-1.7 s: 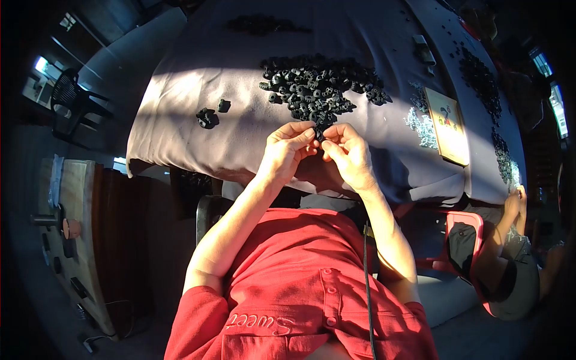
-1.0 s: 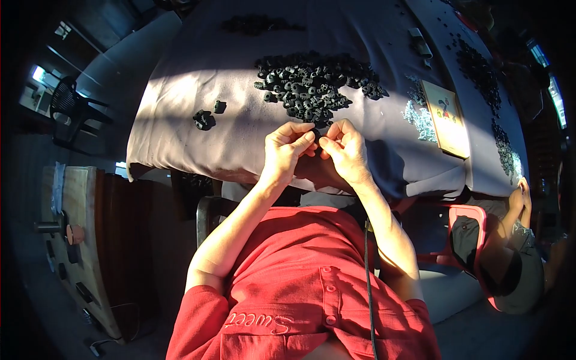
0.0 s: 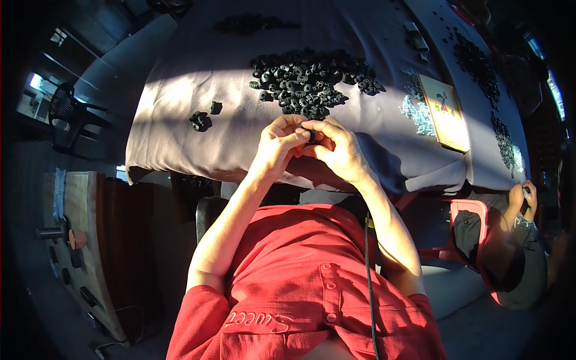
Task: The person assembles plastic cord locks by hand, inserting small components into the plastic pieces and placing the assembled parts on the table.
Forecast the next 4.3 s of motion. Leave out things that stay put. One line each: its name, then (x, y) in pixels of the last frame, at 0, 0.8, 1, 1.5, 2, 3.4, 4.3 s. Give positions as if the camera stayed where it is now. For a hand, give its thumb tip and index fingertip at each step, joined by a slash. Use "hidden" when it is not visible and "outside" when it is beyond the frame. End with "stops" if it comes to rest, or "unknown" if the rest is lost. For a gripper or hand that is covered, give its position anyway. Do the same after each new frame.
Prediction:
black plastic cord lock: (311, 136) (312, 137) (309, 136) (310, 136) hidden (215, 120) (215, 120)
left hand: (305, 131)/(304, 120) (306, 132)/(309, 122) (304, 130)/(307, 123) (304, 129)/(308, 126) (292, 120)/(289, 115) (291, 116)/(291, 107) (307, 121)/(315, 121)
right hand: (311, 148)/(308, 126) (307, 145)/(311, 129) (327, 137)/(328, 121) (407, 116)/(407, 111) (395, 114)/(396, 114) (372, 115)/(373, 115) (335, 127)/(339, 124)

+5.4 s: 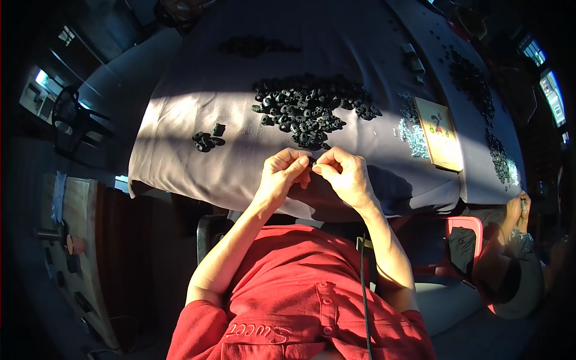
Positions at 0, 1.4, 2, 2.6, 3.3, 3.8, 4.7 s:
black plastic cord lock: (311, 162) (297, 149) (305, 153) (310, 156) (310, 155) (310, 157) (306, 152)
left hand: (306, 157)/(309, 159) (288, 147)/(293, 144) (297, 151)/(300, 146) (303, 155)/(307, 150) (304, 155)/(306, 150) (305, 156)/(308, 151) (298, 150)/(301, 147)

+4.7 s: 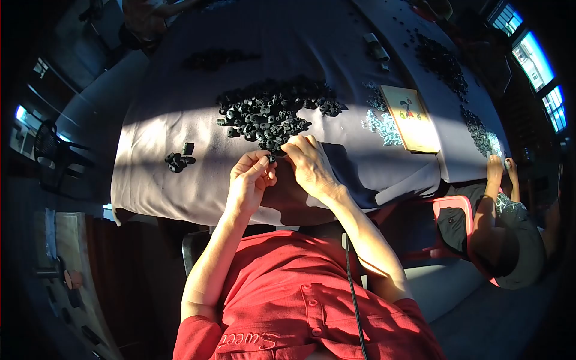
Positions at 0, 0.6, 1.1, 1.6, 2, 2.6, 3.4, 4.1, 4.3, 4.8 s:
small black plastic plunger: hidden hidden (288, 150) (289, 155) (283, 155) (284, 154) (277, 161) (277, 162) (278, 163) hidden
right hand: (294, 156)/(289, 153) (296, 155)/(296, 149) (294, 152)/(293, 146) (292, 155)/(288, 149) (291, 156)/(288, 152) (291, 155)/(289, 151) (280, 160)/(280, 158) (280, 164)/(281, 164) stops

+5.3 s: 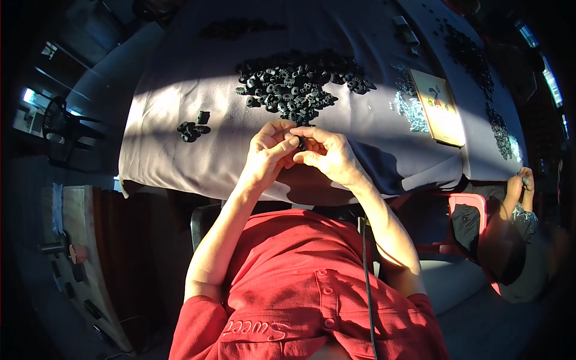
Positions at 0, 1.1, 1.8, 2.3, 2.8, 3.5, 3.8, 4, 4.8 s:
black plastic cord lock: (301, 142) hidden hidden (224, 113) stops
gray fabric thumb sleeve: hidden hidden hidden hidden (309, 149) (309, 150) (464, 111) (464, 111) (444, 96)
left hand: (293, 137)/(291, 124) (231, 119)/(232, 114) (218, 108)/(220, 102) (269, 120)/(268, 116) (309, 156)/(305, 155) (312, 169)/(315, 164) (307, 166)/(309, 157) (301, 161)/(305, 157) (309, 158)/(309, 155)
right hand: (300, 156)/(295, 139) (354, 99)/(354, 97) (415, 59)/(411, 54) (365, 78)/(366, 76) (314, 155)/(318, 145) (322, 153)/(320, 138) (337, 132)/(329, 129) (357, 134)/(354, 129) (445, 111)/(442, 105)

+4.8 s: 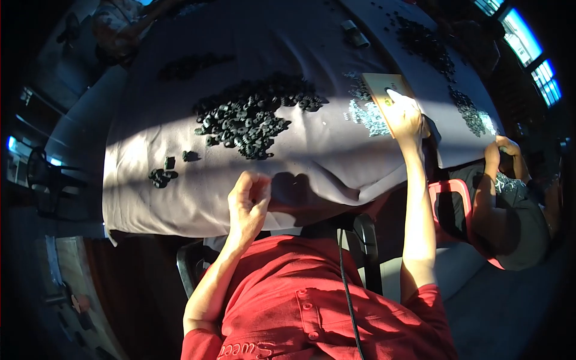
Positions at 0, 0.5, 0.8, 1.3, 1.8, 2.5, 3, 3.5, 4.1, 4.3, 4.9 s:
gray fabric thumb sleeve: (394, 94) (224, 189) (214, 196) (240, 194) (250, 186) (233, 197) (238, 199) (331, 136) (276, 162) (283, 158) (279, 145)
left hand: (269, 187)/(268, 185) (266, 184)/(257, 175) (259, 183)/(256, 179) (268, 188)/(266, 188) (281, 196)/(279, 194) (279, 205)/(283, 196) (283, 207)/(285, 199) (258, 195)/(261, 191) (188, 173)/(184, 164) (194, 161)/(188, 149) (178, 164)/(178, 158)
right hand: (401, 108)/(397, 102) (281, 191)/(266, 178) (273, 190)/(263, 181) (273, 184)/(278, 175) (284, 178)/(277, 159) (274, 183)/(266, 170) (273, 183)/(259, 177) (336, 128)/(331, 122) (292, 147)/(291, 142) (294, 146)/(295, 142) (290, 135)/(288, 128)

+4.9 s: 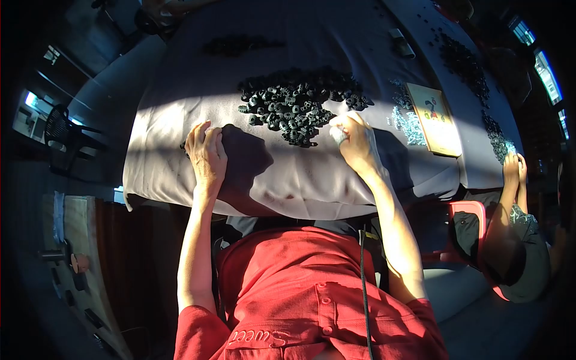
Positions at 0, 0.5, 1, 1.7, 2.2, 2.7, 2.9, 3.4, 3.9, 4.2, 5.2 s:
gray fabric thumb sleeve: (338, 134) (358, 114) (353, 112) (325, 166) (394, 130) (383, 126) (335, 157) (312, 169) (309, 166) (344, 125) (340, 132)
black plastic cord lock: hidden hidden hidden (312, 160) (299, 159) stops
left hand: (218, 137)/(219, 131) (218, 137)/(220, 131) (213, 137)/(215, 130) (307, 157)/(314, 153) (289, 153)/(294, 152) stops
right hand: (337, 128)/(336, 122) (359, 108)/(358, 103) (352, 107)/(359, 101) (318, 161)/(316, 152) (395, 127)/(396, 124) (384, 125)/(384, 121) (331, 152)/(327, 149) (309, 165)/(311, 159) (308, 159)/(311, 158) (342, 120)/(338, 114) (341, 126)/(339, 123)

